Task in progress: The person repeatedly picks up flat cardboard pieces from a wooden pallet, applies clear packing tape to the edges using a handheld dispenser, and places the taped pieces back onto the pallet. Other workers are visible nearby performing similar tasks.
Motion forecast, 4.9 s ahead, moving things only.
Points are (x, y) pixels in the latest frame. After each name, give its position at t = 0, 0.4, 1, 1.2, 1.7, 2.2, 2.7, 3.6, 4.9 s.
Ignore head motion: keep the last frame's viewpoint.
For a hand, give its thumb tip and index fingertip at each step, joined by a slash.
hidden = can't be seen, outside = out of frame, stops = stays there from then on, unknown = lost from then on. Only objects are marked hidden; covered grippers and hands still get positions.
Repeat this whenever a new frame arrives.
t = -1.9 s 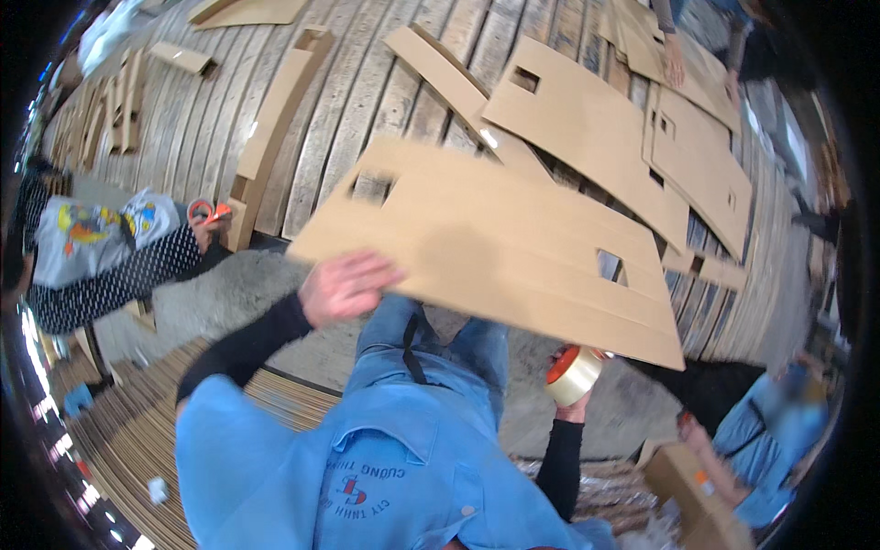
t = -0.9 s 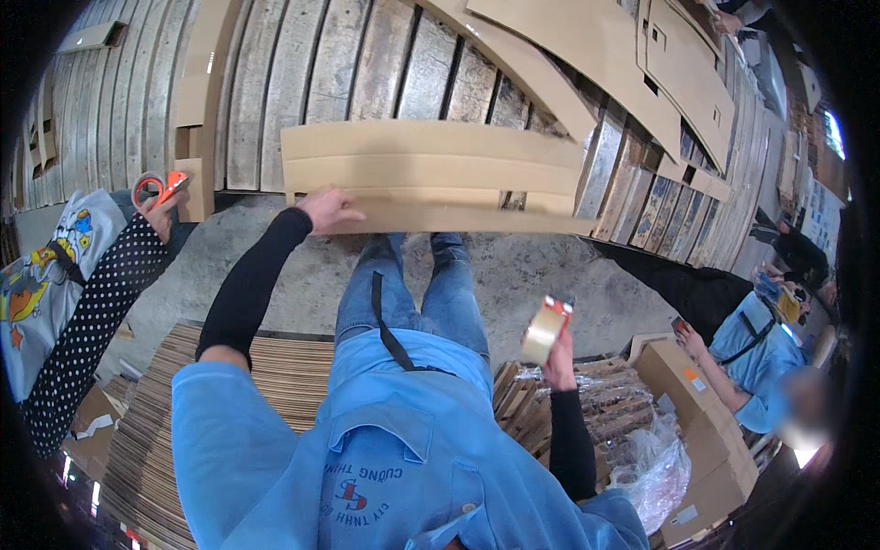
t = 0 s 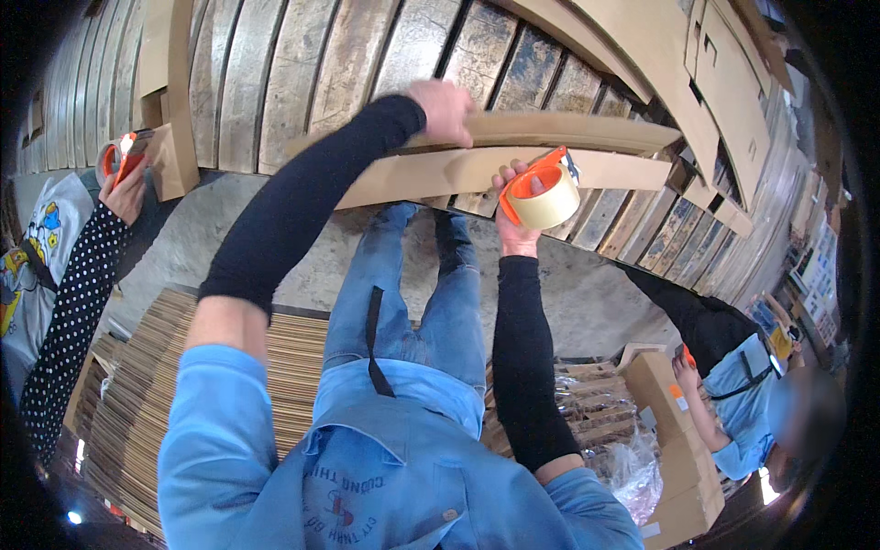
orange tape dispenser with clear tape roll: (540, 191) (544, 210) (598, 178) (608, 178) (591, 158) (594, 208) (595, 187) (611, 235) (591, 194)
creased cardboard piece with two square holes: (481, 154) (509, 159) (529, 169) (540, 163) (552, 160) (547, 160) (542, 156) (562, 161) (546, 127)
left hand: (463, 143)/(455, 111) (457, 191)/(467, 160) (488, 194)/(494, 180) (522, 185)/(524, 174) (542, 181)/(543, 172) (550, 176)/(567, 165) (541, 171)/(558, 126) (546, 190)/(537, 158) (560, 150)/(568, 126)
right hand: (536, 180)/(532, 161) (544, 199)/(546, 178) (596, 169)/(597, 155) (610, 188)/(627, 163) (591, 169)/(596, 148) (584, 229)/(594, 206) (584, 210)/(592, 188) (603, 252)/(610, 232) (593, 203)/(593, 197)

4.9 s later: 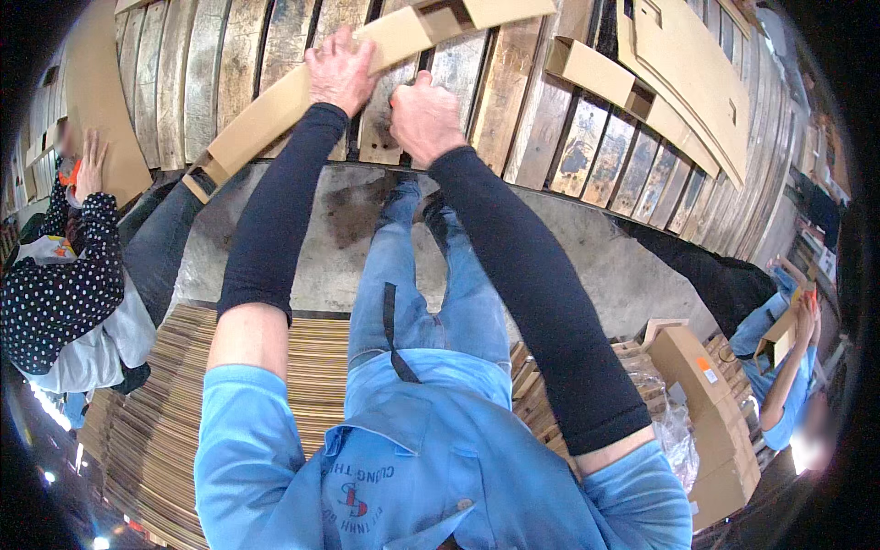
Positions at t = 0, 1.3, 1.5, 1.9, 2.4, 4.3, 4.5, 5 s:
orange tape dispenser with clear tape roll: (399, 100) (635, 244) (638, 227) (666, 221) (653, 238) (685, 263) (698, 262) (648, 208)
creased cardboard piece with two square holes: (351, 58) (624, 186) outside outside outside hidden hidden hidden
creased cardboard piece with two square holes: hidden (672, 62) (672, 62) (672, 62) (681, 68) (618, 160) (613, 150) (606, 163)
left hand: (370, 73)/(363, 45) (473, 186)/(511, 122) (296, 123)/(274, 38) (590, 33)/outside outside (629, 244)/(635, 229) (614, 220)/(610, 209) (604, 205)/(595, 178)
right hand: (404, 109)/(407, 105) (642, 251)/(633, 236) (645, 235)/(636, 218) (666, 218)/(656, 203) (657, 234)/(647, 223) (681, 260)/(678, 236) (692, 259)/(693, 235) (648, 207)/(644, 193)

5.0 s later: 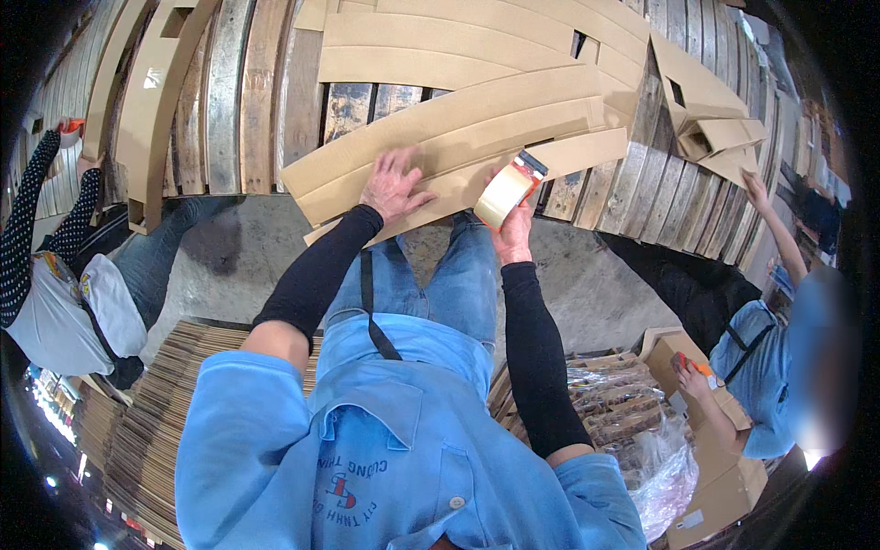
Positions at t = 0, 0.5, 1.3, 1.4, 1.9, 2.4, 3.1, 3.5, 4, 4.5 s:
orange tape dispenser with clear tape roll: (509, 190) (522, 197) (540, 180) (532, 177) (510, 184) (534, 205) (539, 245) (509, 204) (496, 194) (479, 200)
creased cardboard piece with two square holes: (461, 148) (488, 169) (472, 177) (465, 174) (468, 164) (453, 157) (459, 164) (446, 170) (436, 171) (428, 170)
left hand: (429, 196)/(414, 167) (463, 194)/(446, 159) (468, 204)/(473, 194) (464, 204)/(468, 194) (477, 195)/(478, 185) (462, 192)/(464, 176) (480, 193)/(469, 171) (474, 208)/(459, 171) (451, 192)/(437, 176) (442, 190)/(433, 181)
right hand: (503, 189)/(504, 173) (517, 188)/(513, 168) (540, 186)/(553, 161) (539, 198)/(564, 164) (501, 170)/(512, 159) (537, 206)/(548, 176) (560, 242)/(542, 216) (530, 190)/(508, 181) (515, 176)/(494, 168) (497, 184)/(476, 170)

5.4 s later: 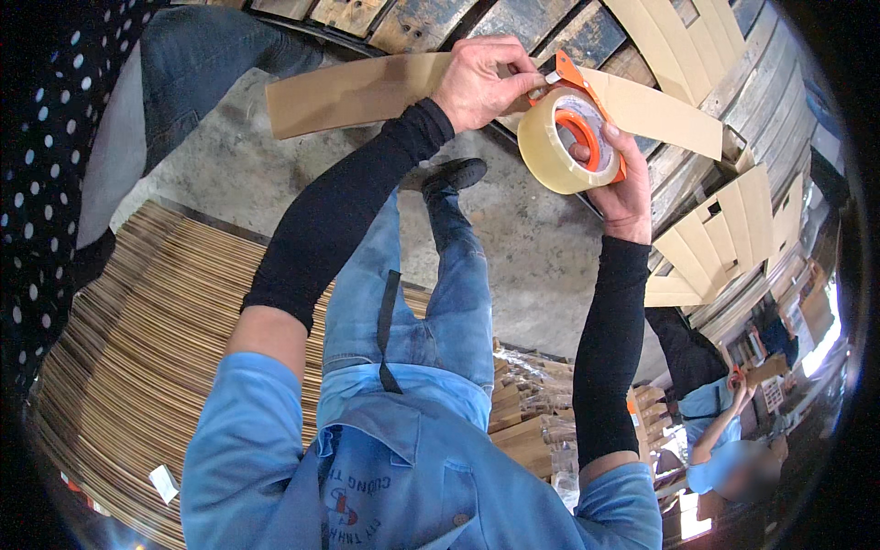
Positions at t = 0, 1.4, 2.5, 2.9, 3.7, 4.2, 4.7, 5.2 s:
orange tape dispenser with clear tape roll: (571, 132) (601, 259) (609, 52) (601, 50) (619, 43) (634, 245) (546, 321) (501, 313)
creased cardboard piece with two square holes: (502, 85) (546, 87) (530, 75) (507, 65) (504, 67) outside stops
scrap of clear tape: hidden (483, 21) hidden hidden (425, 271) (521, 251) (503, 323) hidden
left hand: (539, 82)/(531, 78) (526, 19)/outside (484, 242)/(496, 235) (317, 294)/(310, 287) (470, 247)/(472, 241) (629, 267)/(604, 199) (564, 296)/(571, 258) (478, 312)/(474, 286)
right hand: (611, 124)/(583, 104) (636, 254)/(611, 211) (638, 62)/(627, 33) (639, 50)/(616, 27) (654, 57)/(629, 37) (644, 271)/(659, 208) (561, 369)/(568, 354) unknown

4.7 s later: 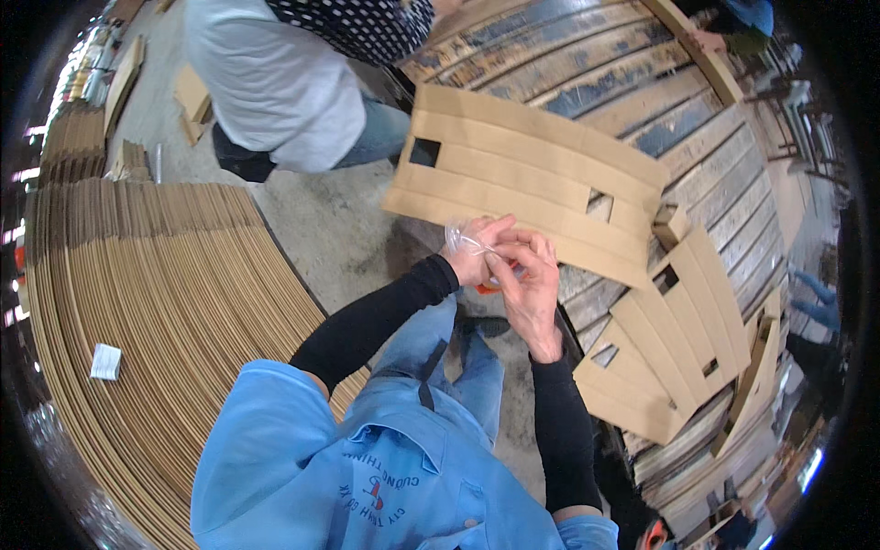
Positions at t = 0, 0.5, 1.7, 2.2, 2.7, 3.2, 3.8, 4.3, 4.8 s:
orange tape dispenser with clear tape roll: (495, 279) (466, 299) (423, 331) (439, 339) (465, 351) (453, 397) (549, 402) (578, 460) (615, 489)
creased cardboard piece with two square holes: (622, 388) (622, 388) (622, 388) (622, 388) (622, 388) (622, 388) (622, 388) (615, 405) (613, 416)
scrap of clear tape: (465, 241) hidden hidden (343, 42) (604, 345) (566, 284) hidden hidden hidden
left hand: (508, 261)/(512, 228) (450, 291)/(453, 273) (413, 331)/(411, 304) (425, 342)/(427, 317) (451, 354)/(452, 334) (438, 396)/(440, 377) (537, 407)/(544, 393) (565, 364)/(557, 351) (484, 404)/(476, 375)
right hand: (494, 260)/(499, 246) (363, 45)/(395, 19) (322, 7)/(321, 1) (359, 61)/(352, 27) (587, 343)/(587, 339) (555, 291)/(564, 275) (543, 408)/(557, 392) (581, 459)/(584, 446) (622, 491)/(630, 474)

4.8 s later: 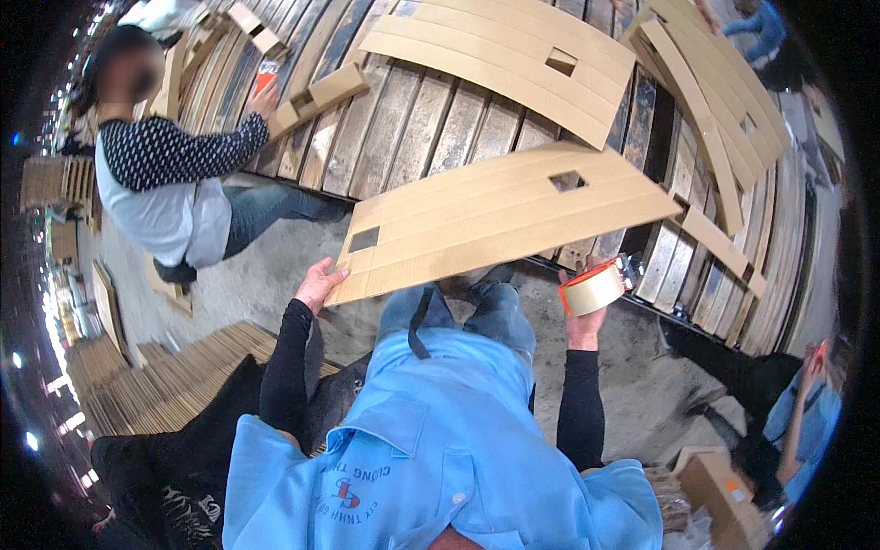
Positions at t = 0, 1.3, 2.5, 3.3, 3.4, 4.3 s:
orange tape dispenser with clear tape roll: (598, 286) (610, 226) (529, 243) (525, 242) (529, 247) (590, 190)
creased cardboard piece with two square holes: (495, 213) (481, 184) (485, 213) (495, 225) (494, 229) (540, 201)
left hand: (341, 266)/(332, 254) (472, 250)/(484, 230) (484, 214)/(472, 180) (470, 204)/(472, 199) (464, 212)/(470, 205) (538, 216)/(537, 208)
right hand: (605, 278)/(599, 257) (605, 225)/(597, 218) (529, 239)/(530, 229) (542, 232)/(526, 221) (547, 237)/(528, 224) (596, 205)/(610, 184)

